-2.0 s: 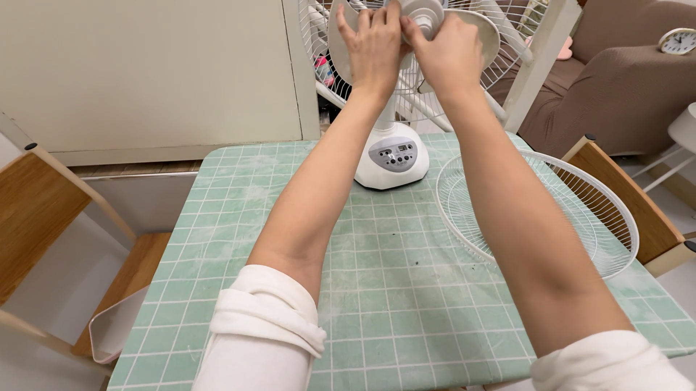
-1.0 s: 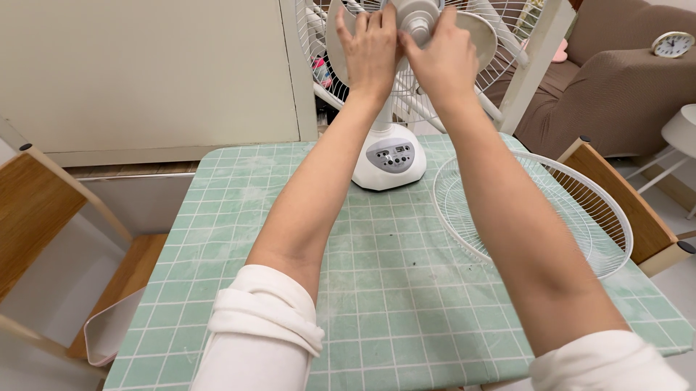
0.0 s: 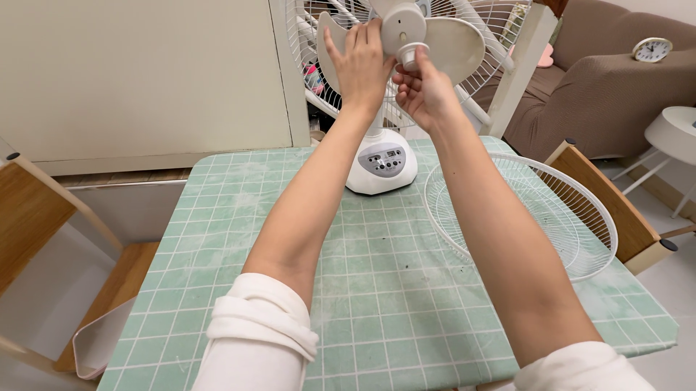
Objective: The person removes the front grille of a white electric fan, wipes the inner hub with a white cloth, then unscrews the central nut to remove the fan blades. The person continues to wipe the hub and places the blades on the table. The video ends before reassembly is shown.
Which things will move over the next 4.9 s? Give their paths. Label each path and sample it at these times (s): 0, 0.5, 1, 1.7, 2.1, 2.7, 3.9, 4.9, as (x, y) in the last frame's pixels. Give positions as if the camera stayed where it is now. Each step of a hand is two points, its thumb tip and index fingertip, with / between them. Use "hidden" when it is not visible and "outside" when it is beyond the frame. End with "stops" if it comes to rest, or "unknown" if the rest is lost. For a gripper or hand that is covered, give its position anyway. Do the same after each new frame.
white round blade nut: (412, 55) (422, 71) (455, 109) (486, 197) (479, 207) (480, 212) (482, 213) (486, 210)
small crumpled white cloth: hidden hidden (513, 259) (513, 259) (513, 259) (502, 253) (529, 224) (535, 229)
left hand: (392, 60)/(378, 20) (387, 68)/(378, 17) (444, 119)/(438, 88) (492, 209)/(486, 180) (484, 220)/(480, 194) (489, 224)/(485, 207) (486, 213)/(480, 205) (487, 211)/(480, 202)
right hand: (422, 48)/(400, 69) (421, 73)/(413, 78) (453, 121)/(447, 110) (488, 215)/(486, 209) (498, 231)/(499, 218) (500, 245)/(500, 236) (508, 218)/(517, 203) (513, 219)/(517, 208)

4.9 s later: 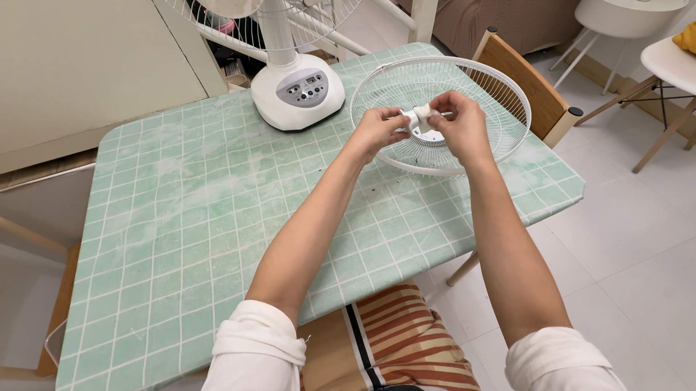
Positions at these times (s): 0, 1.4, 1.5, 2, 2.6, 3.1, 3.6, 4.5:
white round blade nut: (409, 119) (404, 114) (409, 113) (421, 131) (404, 114) (404, 111) (408, 113) hidden
small crumpled white cloth: (424, 115) (420, 124) (422, 128) (425, 116) (417, 117) (419, 124) (425, 126) (464, 116)
left hand: (408, 119)/(404, 114) (401, 110)/(404, 108) (404, 110)/(402, 107) (421, 136)/(422, 121) (407, 120)/(401, 110) (398, 111)/(401, 106) (405, 114)/(406, 103) (436, 134)/(433, 113)
right hand: (430, 121)/(432, 109) (428, 130)/(425, 121) (429, 130)/(425, 121) (433, 119)/(434, 111) (424, 124)/(425, 116) (423, 128)/(425, 120) (431, 129)/(429, 119) (465, 120)/(465, 111)

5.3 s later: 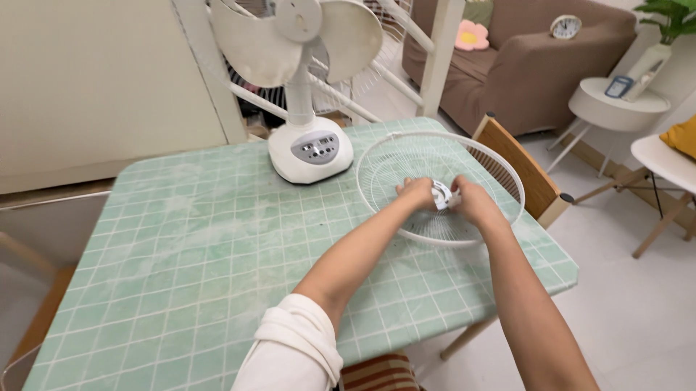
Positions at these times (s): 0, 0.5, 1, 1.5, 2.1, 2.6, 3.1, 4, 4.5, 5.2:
small crumpled white cloth: (452, 199) (444, 198) (406, 207) (411, 215) stops
white three-blade fan propeller: (298, 21) (298, 21) (298, 21) (298, 21) (311, 23) (311, 24) (312, 29) (362, 101) (373, 136) (356, 143)
left hand: (441, 209)/(431, 191) (406, 166)/(403, 156) (345, 121)/(346, 111) (268, 62)/(240, 42) (249, 60)/(244, 50) (243, 57)/(244, 45) (235, 52)/(237, 40) (347, 142)/(348, 133) (367, 151)/(364, 140) (357, 153)/(350, 144)
right hand: (453, 210)/(455, 192) (446, 206)/(443, 192) (415, 219)/(402, 205) (387, 99)/(396, 86) (394, 46)/(394, 37) (396, 49)/(389, 47) (395, 65)/(388, 61) (430, 141)/(422, 137) (432, 175)/(423, 170) (415, 196)/(418, 197)

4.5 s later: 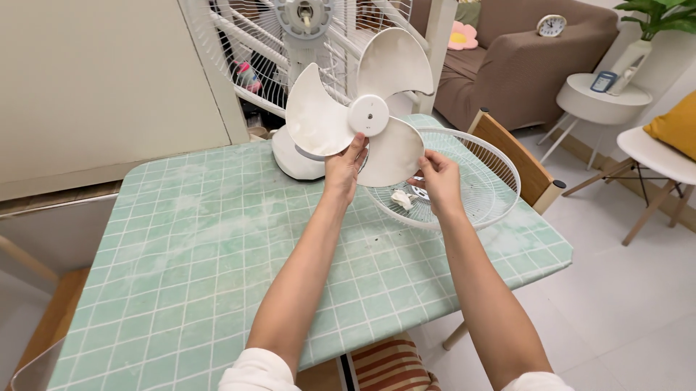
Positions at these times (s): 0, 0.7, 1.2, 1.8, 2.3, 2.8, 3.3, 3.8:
small crumpled white cloth: (402, 199) (402, 199) (402, 193) (424, 99) (377, 89) (393, 70) (416, 84) (403, 109)
white three-blade fan propeller: (369, 115) (353, 123) (352, 125) (362, 126) (366, 128) (368, 131) (365, 126) (359, 124)
left hand: (361, 137)/(357, 129) (351, 140)/(344, 133) (352, 140)/(345, 133) (360, 141)/(355, 135) (364, 140)/(361, 138) (365, 143)/(361, 140) (362, 139)/(353, 130) (357, 137)/(347, 131)
right hand: (421, 158)/(413, 154) (407, 182)/(409, 183) (401, 198)/(408, 189) (422, 107)/(428, 95) (381, 99)/(376, 87) (393, 75)/(398, 68) (416, 90)/(422, 87) (403, 115)/(409, 111)

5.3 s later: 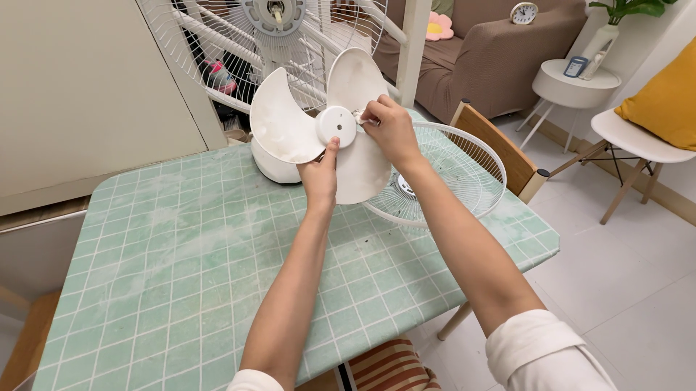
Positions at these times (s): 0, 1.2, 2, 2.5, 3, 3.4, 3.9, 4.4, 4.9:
small crumpled white cloth: (361, 117) (399, 123) (351, 135) (353, 172) (353, 153) (354, 126) (346, 138) (346, 126) (333, 156)
white three-blade fan propeller: (336, 127) (321, 121) (320, 122) (309, 120) (317, 120) stops
left hand: (336, 139)/(321, 130) (322, 135)/(310, 129) (322, 138)/(318, 137) (314, 136)/(306, 132) (320, 136)/(316, 135) (321, 136)/(311, 131) (320, 136)/(309, 131) (321, 137)/(310, 131) (324, 138)/(314, 133)
right hand: (364, 122)/(366, 116) (396, 125)/(404, 130) (357, 138)/(352, 130) (359, 174)/(353, 167) (355, 148)/(355, 140) (361, 130)/(362, 125) (353, 144)/(351, 133) (349, 134)/(350, 121) (341, 165)/(330, 154)

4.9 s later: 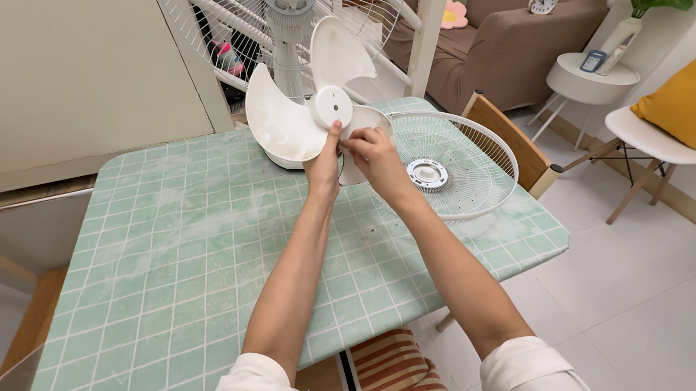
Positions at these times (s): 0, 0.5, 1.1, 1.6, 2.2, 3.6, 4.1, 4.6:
small crumpled white cloth: (345, 144) (343, 168) (359, 113) (372, 134) (351, 164) (352, 126) (344, 161) (351, 186)
white three-blade fan propeller: (332, 108) (328, 108) (326, 104) (323, 106) (308, 111) (313, 112) (312, 113) (306, 111)
left hand: (336, 126)/(325, 120) (335, 125)/(329, 126) (331, 123)/(316, 114) (328, 124)/(316, 116) (317, 127)/(304, 120) stops
right hand: (352, 154)/(342, 142) (357, 177)/(338, 168) (367, 117)/(361, 110) (381, 135)/(376, 128) (358, 166)/(354, 158) (359, 130)/(357, 121) (348, 167)/(342, 155) (358, 192)/(353, 181)

